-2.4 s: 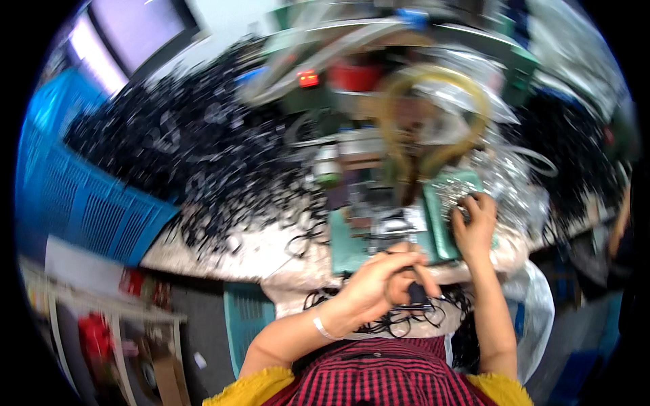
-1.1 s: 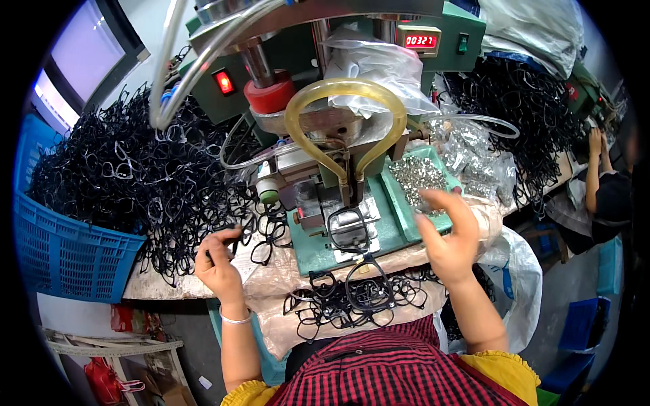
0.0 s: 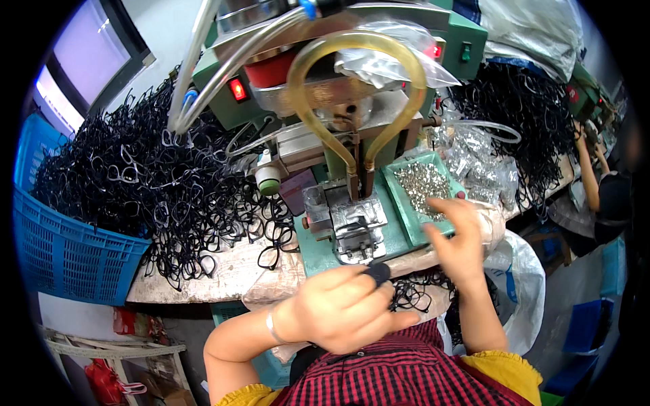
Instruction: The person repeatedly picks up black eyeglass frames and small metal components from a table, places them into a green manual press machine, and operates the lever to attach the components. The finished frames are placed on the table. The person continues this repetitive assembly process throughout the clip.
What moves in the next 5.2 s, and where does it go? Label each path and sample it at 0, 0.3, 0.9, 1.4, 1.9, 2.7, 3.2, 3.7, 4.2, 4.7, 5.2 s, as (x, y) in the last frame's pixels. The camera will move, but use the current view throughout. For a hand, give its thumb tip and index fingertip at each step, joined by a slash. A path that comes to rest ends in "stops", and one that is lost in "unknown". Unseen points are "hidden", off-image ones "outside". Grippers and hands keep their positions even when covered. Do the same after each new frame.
black eyeglass frame: (357, 262) (363, 244) (373, 260) (373, 260) (373, 260) hidden hidden hidden hidden hidden hidden
black eyeglass frame: hidden hidden hidden hidden hidden (328, 233) (301, 254) (282, 269) (239, 192) (369, 263) (366, 286)
bunch of black eyeglass frames: (406, 292) (406, 292) (406, 292) (406, 292) (406, 292) (406, 292) (406, 292) (406, 292) (406, 292) (406, 292) (356, 305)
left hand: (400, 306)/(365, 300) (416, 286)/(386, 284) (268, 300)/(251, 285) (258, 252)/(256, 248) (232, 210)/(238, 205) (338, 286)/(301, 261) (298, 240)/(314, 240) (314, 270)/(308, 269) (265, 193)/(250, 179) (376, 273)/(379, 260) (300, 322)/(286, 298)
right hand: (427, 231)/(430, 206) (436, 188)/(439, 188) (435, 194)/(436, 187) (423, 189)/(423, 184) (415, 214)/(415, 203) (366, 214)/(376, 173) (426, 193)/(428, 188) (379, 204)/(382, 178) (368, 206)/(379, 158) (432, 197)/(435, 193) (447, 196)/(446, 189)

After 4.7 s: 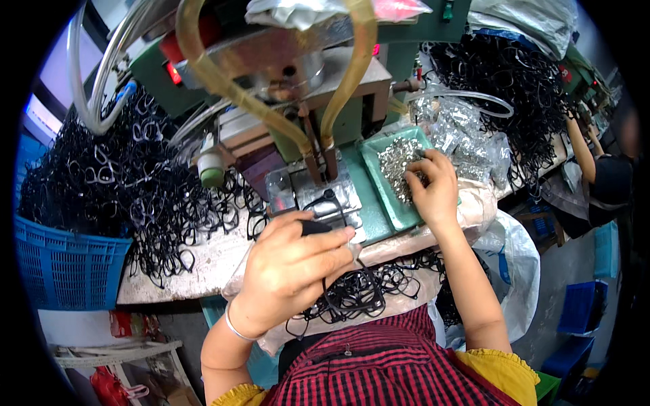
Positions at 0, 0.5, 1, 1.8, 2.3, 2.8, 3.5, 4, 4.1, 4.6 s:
black eyeglass frame: (343, 254) (353, 271) stops
bunch of black eyeglass frames: (357, 292) (344, 293) (439, 282) hidden hidden hidden hidden hidden hidden hidden
left hand: (347, 268)/(349, 254) (279, 317)/(264, 293) (426, 350)/(440, 325) (325, 322)/(329, 317) (278, 213)/(280, 204) (240, 224)/(232, 228) (182, 185)/(172, 185) (209, 227)/(210, 217) (203, 220)/(204, 212) (196, 196)/(198, 185)
right hand: (412, 176)/(416, 171) (430, 174)/(428, 166) (406, 178)/(405, 170) (343, 184)/(348, 153) (344, 202)/(347, 158) (421, 169)/(416, 163) (413, 178)/(417, 175) (409, 176)/(410, 171) (411, 181)/(412, 176) (421, 180)/(420, 171)

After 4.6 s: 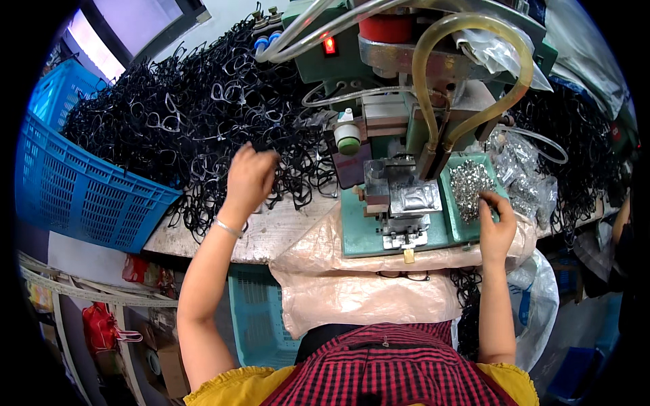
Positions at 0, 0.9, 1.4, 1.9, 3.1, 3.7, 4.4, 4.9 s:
black eyeglass frame: hidden hidden (312, 333) (304, 333) (411, 244) (342, 286) stops
black eyeglass frame: hidden hidden hidden hidden hidden hidden (261, 187) (315, 154)
left hand: (267, 167)/(273, 157) (302, 269)/(316, 265) (316, 336)/(320, 337) (306, 334)/(312, 335) (425, 227)/(436, 238) (287, 180)/(272, 169) (268, 176)/(265, 178) (312, 166)/(315, 142)
right hand: (481, 200)/(481, 192) (500, 174)/(500, 163) (504, 190)/(517, 178) (412, 208)/(417, 184) (460, 172)/(462, 168) (463, 184)/(465, 177) (462, 221)/(464, 207) (419, 187)/(429, 162)

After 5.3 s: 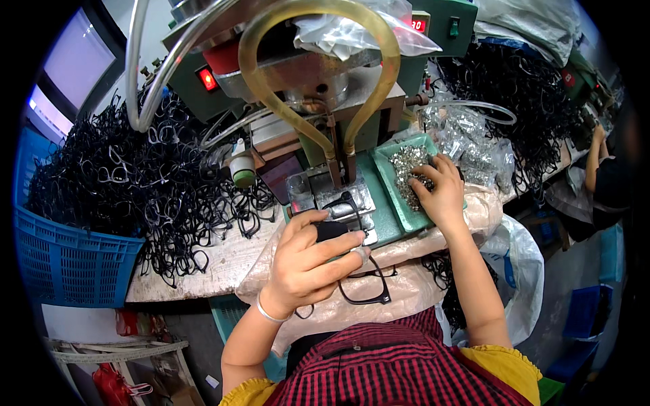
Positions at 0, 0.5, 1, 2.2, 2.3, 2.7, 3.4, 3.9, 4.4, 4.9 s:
black eyeglass frame: (355, 249) (324, 289) stops
black eyeglass frame: hidden hidden hidden (208, 221) (299, 271) (356, 249) (357, 251) (357, 251) (357, 251) hidden
black eyeglass frame: hidden hidden hidden hidden hidden hidden hidden (218, 218) (247, 226) (352, 255)
left hand: (352, 262)/(355, 257) (282, 276)/(268, 267) (199, 175)/(202, 173) (213, 198)/(231, 186) (280, 231)/(297, 229) (356, 232)/(369, 243) (211, 199)/(205, 204) (210, 207)/(219, 216) (226, 223)/(230, 217) (344, 262)/(350, 256)
right hand: (416, 180)/(419, 171) (418, 173)/(420, 167) (418, 170)/(418, 163) (350, 198)/(357, 156) (370, 194)/(371, 161) (404, 172)/(407, 165) (402, 160)/(402, 153) (447, 213)/(447, 206) (356, 187)/(366, 163) (415, 181)/(417, 169)

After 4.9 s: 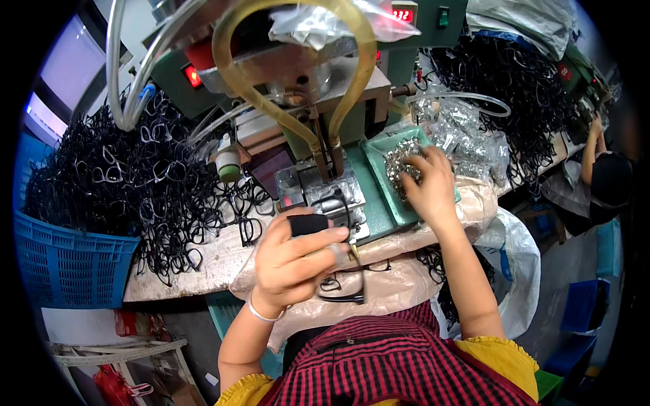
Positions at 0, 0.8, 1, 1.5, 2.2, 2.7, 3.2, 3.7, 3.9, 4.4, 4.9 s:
black eyeglass frame: hidden hidden hidden (212, 213) (216, 194) (253, 251) (341, 246) stops
black eyeglass frame: hidden hidden hidden hidden hidden hidden hidden hidden hidden (180, 220) (238, 224)
left hand: (334, 255)/(339, 249) (192, 214)/(191, 205) (241, 208)/(235, 206) (213, 207)/(211, 209) (208, 211)/(210, 192) (241, 262)/(250, 249) (338, 257)/(348, 249) (198, 239)/(190, 233) (186, 198)/(173, 190) (192, 213)/(187, 210) (229, 222)/(236, 211)
right hand: (407, 173)/(409, 161) (413, 154)/(416, 149) (415, 159)/(414, 153) (392, 181)/(389, 174) (333, 189)/(349, 150) (332, 192)/(348, 160) (436, 164)/(436, 160) (429, 167)/(429, 160) (416, 154)/(417, 145) (461, 207)/(463, 202) (348, 177)/(360, 147)

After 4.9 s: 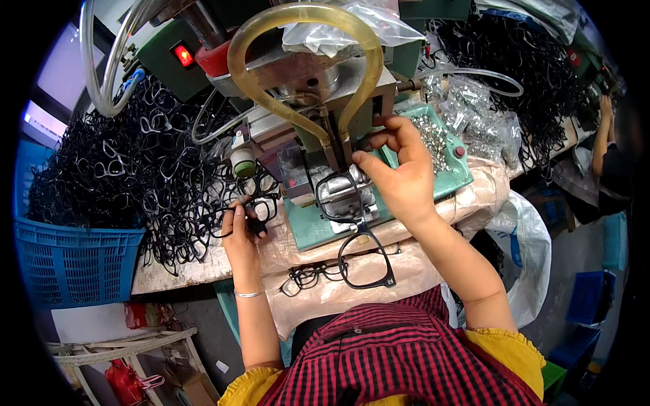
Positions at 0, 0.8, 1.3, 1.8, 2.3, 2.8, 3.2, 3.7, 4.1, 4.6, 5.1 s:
black eyeglass frame: (244, 213) (352, 229) (358, 234) stops
black eyeglass frame: hidden hidden hidden hidden hidden (226, 224) (299, 264) (355, 229) (364, 230) stops
left hand: (235, 210)/(241, 199) (360, 212)/(372, 225) (327, 225)/(339, 229) (289, 180)/(274, 166) (206, 194)/(195, 188) (216, 211)/(217, 198) (273, 220)/(307, 217) (365, 209)/(385, 221) (285, 197)/(270, 192) (296, 152)/(283, 141) (282, 172)/(247, 152)
right hand: (359, 162)/(371, 129) (425, 151)/(430, 146) (438, 152)/(438, 147) (410, 149)/(409, 139) (448, 188)/(445, 176) (355, 167)/(366, 130) (368, 191)/(365, 149) (430, 155)/(431, 153) (444, 163)/(441, 156) (422, 171)/(419, 164) (431, 183)/(430, 176)

